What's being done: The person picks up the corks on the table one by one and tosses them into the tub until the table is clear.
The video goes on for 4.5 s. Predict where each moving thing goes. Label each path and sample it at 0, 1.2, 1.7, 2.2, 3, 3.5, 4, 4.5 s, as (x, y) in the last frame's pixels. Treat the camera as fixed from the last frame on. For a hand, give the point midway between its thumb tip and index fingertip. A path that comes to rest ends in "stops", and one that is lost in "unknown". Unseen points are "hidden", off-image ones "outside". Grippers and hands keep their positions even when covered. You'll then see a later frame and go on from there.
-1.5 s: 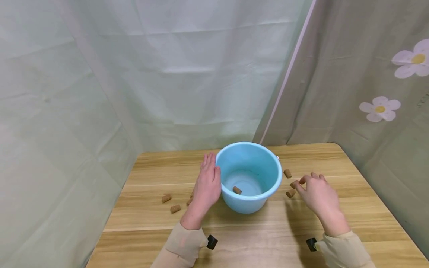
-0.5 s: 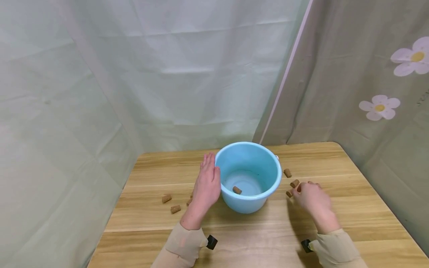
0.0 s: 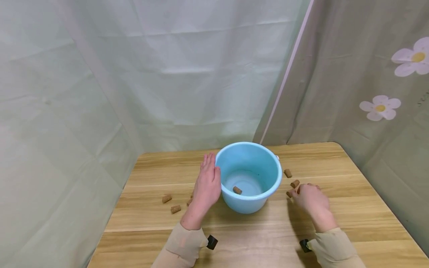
small brown cork: (289, 194) (289, 193) (289, 193) (290, 192) (291, 191) (291, 189) (293, 183) (295, 182)

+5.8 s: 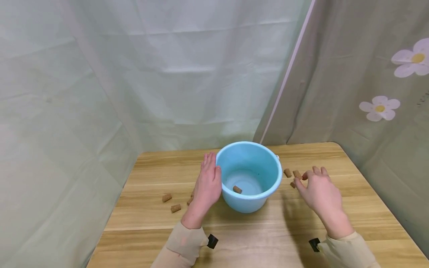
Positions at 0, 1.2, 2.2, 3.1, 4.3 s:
small brown cork: (297, 174) (297, 170) (291, 166) (279, 166) (261, 181)
right hand: (294, 181) (293, 176) (285, 172) (275, 174) (262, 178)

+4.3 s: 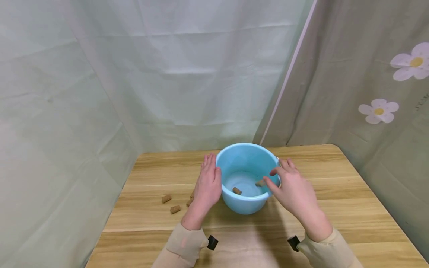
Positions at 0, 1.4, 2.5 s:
small brown cork: (261, 182) (259, 194) (259, 194)
right hand: (262, 179) (265, 178) (278, 174)

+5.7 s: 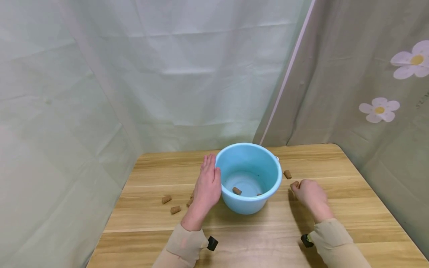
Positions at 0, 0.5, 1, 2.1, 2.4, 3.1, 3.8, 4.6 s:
small brown cork: (295, 184) (295, 183) (296, 183) (299, 169) (296, 165) (287, 162) (277, 165) (268, 169)
right hand: (293, 190) (290, 189) (291, 189) (295, 174) (292, 170) (282, 166) (271, 168) (264, 174)

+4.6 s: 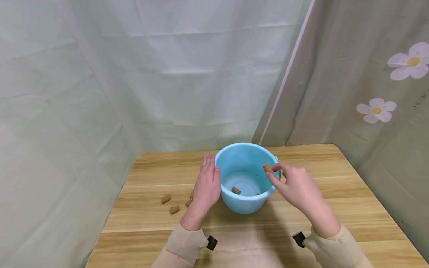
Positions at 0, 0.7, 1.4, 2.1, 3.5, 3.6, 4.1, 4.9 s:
small brown cork: (267, 169) (263, 170) (258, 172) (253, 172) (227, 188) stops
right hand: (263, 174) (258, 176) (253, 178) (249, 178) (284, 168) (287, 168) (293, 178) (288, 182)

